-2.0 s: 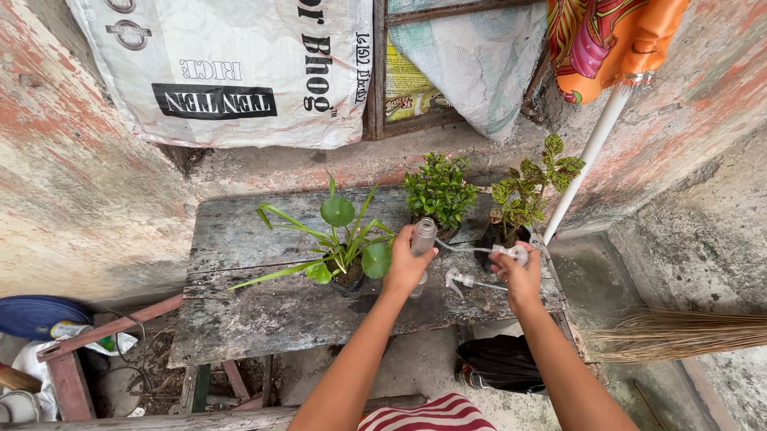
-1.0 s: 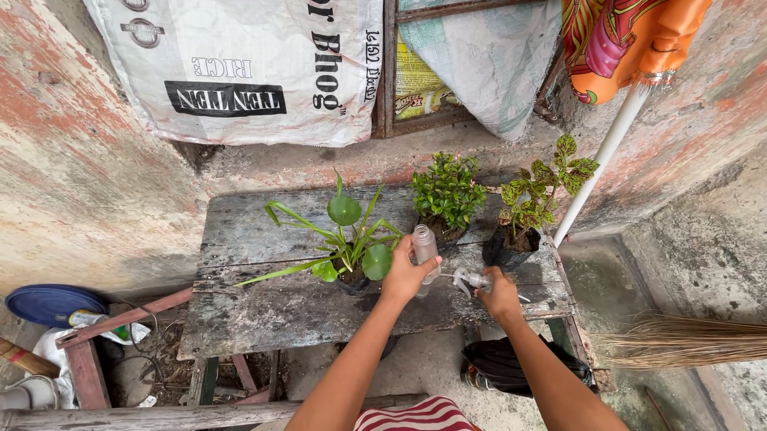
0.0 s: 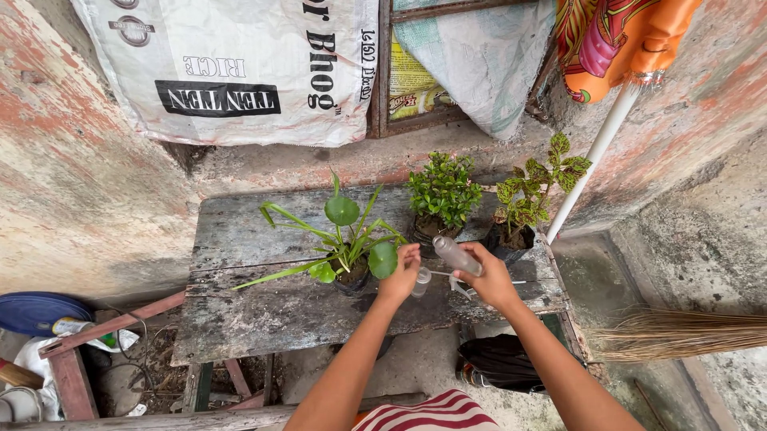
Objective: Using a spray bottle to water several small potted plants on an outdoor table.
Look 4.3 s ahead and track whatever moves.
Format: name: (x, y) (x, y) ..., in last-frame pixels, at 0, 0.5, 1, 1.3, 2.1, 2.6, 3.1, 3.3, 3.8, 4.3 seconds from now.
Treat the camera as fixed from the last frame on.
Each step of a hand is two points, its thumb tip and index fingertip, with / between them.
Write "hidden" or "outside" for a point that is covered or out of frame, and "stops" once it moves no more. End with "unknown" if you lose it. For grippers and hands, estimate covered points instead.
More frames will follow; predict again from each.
clear plastic bottle: (458, 257) (455, 271) (451, 271) (448, 269) (450, 266) (451, 265) (451, 264) (451, 264) (454, 262) (445, 254)
left hand: (420, 257)/(418, 246) (427, 284)/(425, 266) (428, 286)/(425, 270) (428, 285)/(424, 269) (428, 285)/(423, 269) (428, 285)/(425, 269) (427, 285)/(425, 268) (428, 285)/(426, 270) (440, 275)/(432, 256) (451, 255)/(443, 244)
right hand: (453, 275)/(460, 247) (464, 288)/(464, 261) (463, 287)/(459, 261) (465, 283)/(457, 259) (467, 276)/(456, 254) (471, 271)/(459, 252) (470, 271)/(458, 251) (470, 272)/(458, 251) (451, 280)/(455, 259) (450, 267)/(448, 245)

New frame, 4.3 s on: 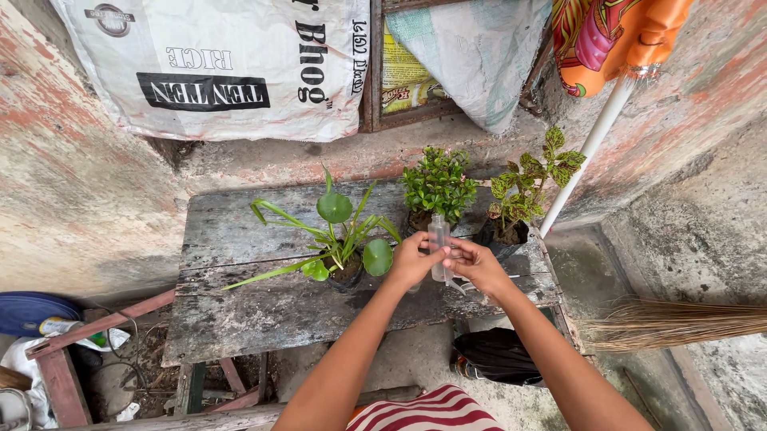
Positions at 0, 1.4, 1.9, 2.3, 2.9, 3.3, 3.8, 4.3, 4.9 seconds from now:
clear plastic bottle: (440, 249) (428, 240) (408, 233) (410, 236) (425, 238) (426, 238) (433, 241) (439, 241) (444, 242)
white trigger spray head with tube: hidden (498, 267) (504, 234) (487, 218) (458, 219) (461, 222) (457, 215) (463, 207) (465, 204)
left hand: (446, 250)/(437, 239) (438, 250)/(429, 226) (413, 244)/(402, 220) (411, 248)/(405, 224) (429, 250)/(424, 225) (431, 251)/(425, 224) (445, 253)/(436, 227) (450, 252)/(438, 226) (456, 255)/(446, 230)
right hand: (445, 262)/(443, 240) (500, 263)/(487, 254) (508, 233)/(497, 224) (485, 222)/(479, 209) (453, 232)/(449, 207) (476, 196)/(462, 196) (459, 224)/(463, 198) (454, 228)/(465, 202) (460, 226)/(481, 188)

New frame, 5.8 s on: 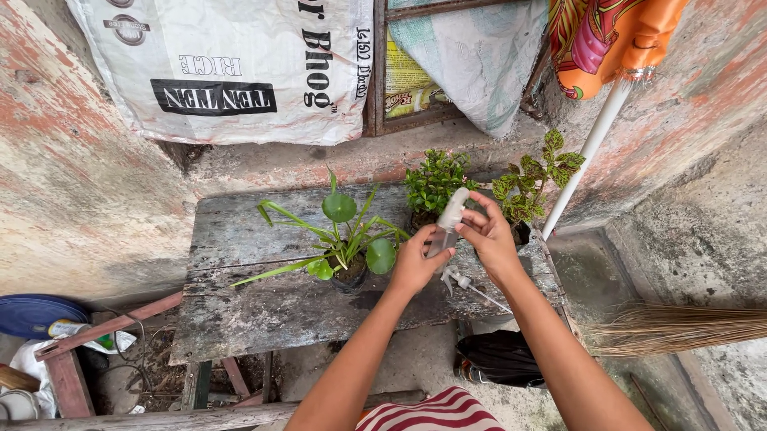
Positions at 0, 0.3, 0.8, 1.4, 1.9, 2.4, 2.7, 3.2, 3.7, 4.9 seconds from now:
clear plastic bottle: (441, 241) (442, 240) (438, 240) (438, 241) (438, 240) (441, 242) (448, 245) (457, 251) (465, 268) (499, 273)
white trigger spray head with tube: (454, 208) (458, 205) (460, 209) (457, 210) (449, 209) (458, 206) (467, 210) (472, 208) (482, 210) (515, 250)
left hand: (453, 251)/(442, 228) (456, 253)/(444, 228) (452, 251)/(441, 226) (453, 249)/(442, 225) (450, 250)/(442, 225) (453, 252)/(447, 227) (457, 258)/(451, 230) (470, 264)/(455, 240) (459, 240)/(452, 240) (437, 278)/(415, 252)
right hand: (457, 228)/(469, 194) (458, 225)/(467, 193) (451, 227)/(468, 195) (450, 228)/(471, 195) (454, 230)/(463, 196) (453, 228)/(460, 202) (455, 229)/(464, 199) (466, 209)/(454, 205) (480, 206)/(461, 222) (496, 248)/(500, 237)

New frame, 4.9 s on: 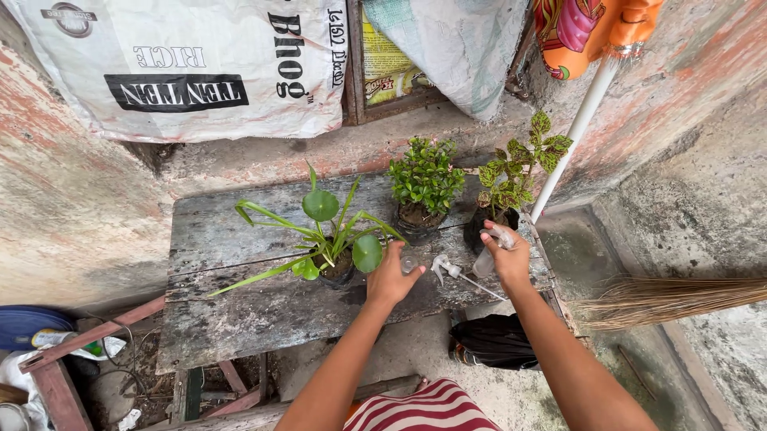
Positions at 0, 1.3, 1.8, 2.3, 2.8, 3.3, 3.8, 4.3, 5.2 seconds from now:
white trigger spray head with tube: (446, 267) (441, 265) (442, 269) (456, 211) (446, 219) (440, 224) (424, 230) (409, 256) (408, 258)
left hand: (423, 269)/(400, 244) (415, 274)/(406, 259) (413, 275)/(405, 260) (414, 274)/(406, 261) (412, 273)/(405, 261) (413, 275)/(403, 261) (415, 274)/(404, 260) (414, 271)/(403, 254) (416, 276)/(400, 252)
right hand: (481, 236)/(485, 224) (447, 281)/(440, 270) (459, 279)/(449, 267) (456, 223)/(470, 207) (441, 231)/(461, 195) (436, 236)/(449, 199) (421, 242)/(433, 207) (410, 265)/(416, 237) (411, 262)/(404, 247)

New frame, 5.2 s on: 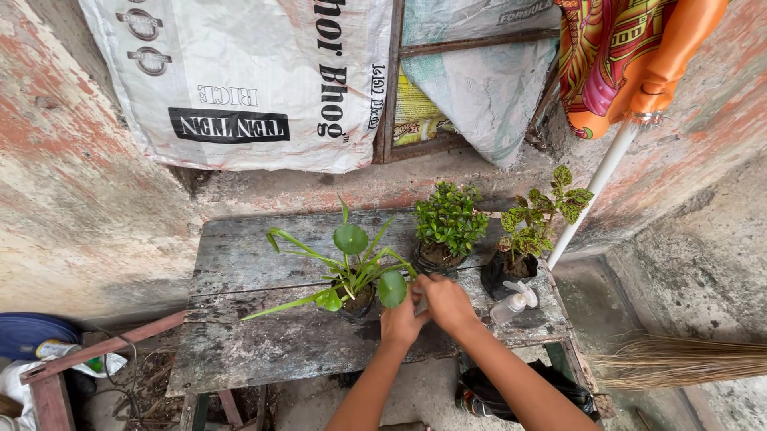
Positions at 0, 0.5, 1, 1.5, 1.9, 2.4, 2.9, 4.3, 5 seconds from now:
right hand: (429, 299)/(422, 284) (423, 302)/(428, 275) (425, 304)/(429, 268) (425, 309)/(435, 270) (433, 309)/(448, 277) (437, 311)/(450, 284) (438, 304)/(425, 285) (426, 310)/(425, 288) (425, 308)/(425, 291)

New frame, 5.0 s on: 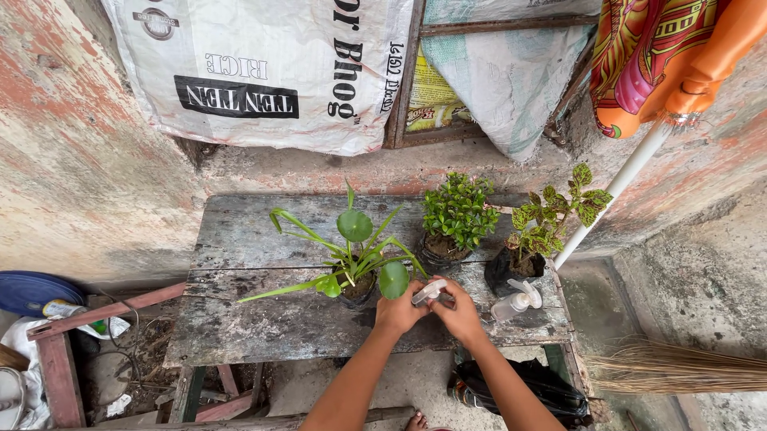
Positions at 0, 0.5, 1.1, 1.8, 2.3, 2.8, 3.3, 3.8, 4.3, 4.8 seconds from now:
clear plastic bottle: (424, 299) (423, 298) (424, 300) (424, 300) (424, 299) (424, 299) (430, 297) (431, 293) (432, 294) (454, 305)
white trigger spray head with tube: (429, 291) (430, 288) (430, 291) (430, 290) (432, 290) (433, 290) (439, 288) (439, 284) (440, 284) (479, 283)
left hand: (431, 309)/(422, 289) (430, 308)/(421, 289) (430, 310)/(420, 290) (431, 310)/(420, 292) (431, 310)/(421, 288) (432, 311)/(421, 288) (441, 309)/(432, 277) (441, 306)/(429, 279) (437, 304)/(428, 275) (461, 323)/(447, 288)
right hand: (428, 301)/(429, 284) (428, 301)/(436, 288) (428, 304)/(430, 284) (426, 304)/(427, 283) (427, 303)/(429, 287) (427, 303)/(436, 290) (433, 303)/(434, 285) (432, 296)/(441, 283) (431, 295)/(445, 281) (461, 290)/(474, 291)

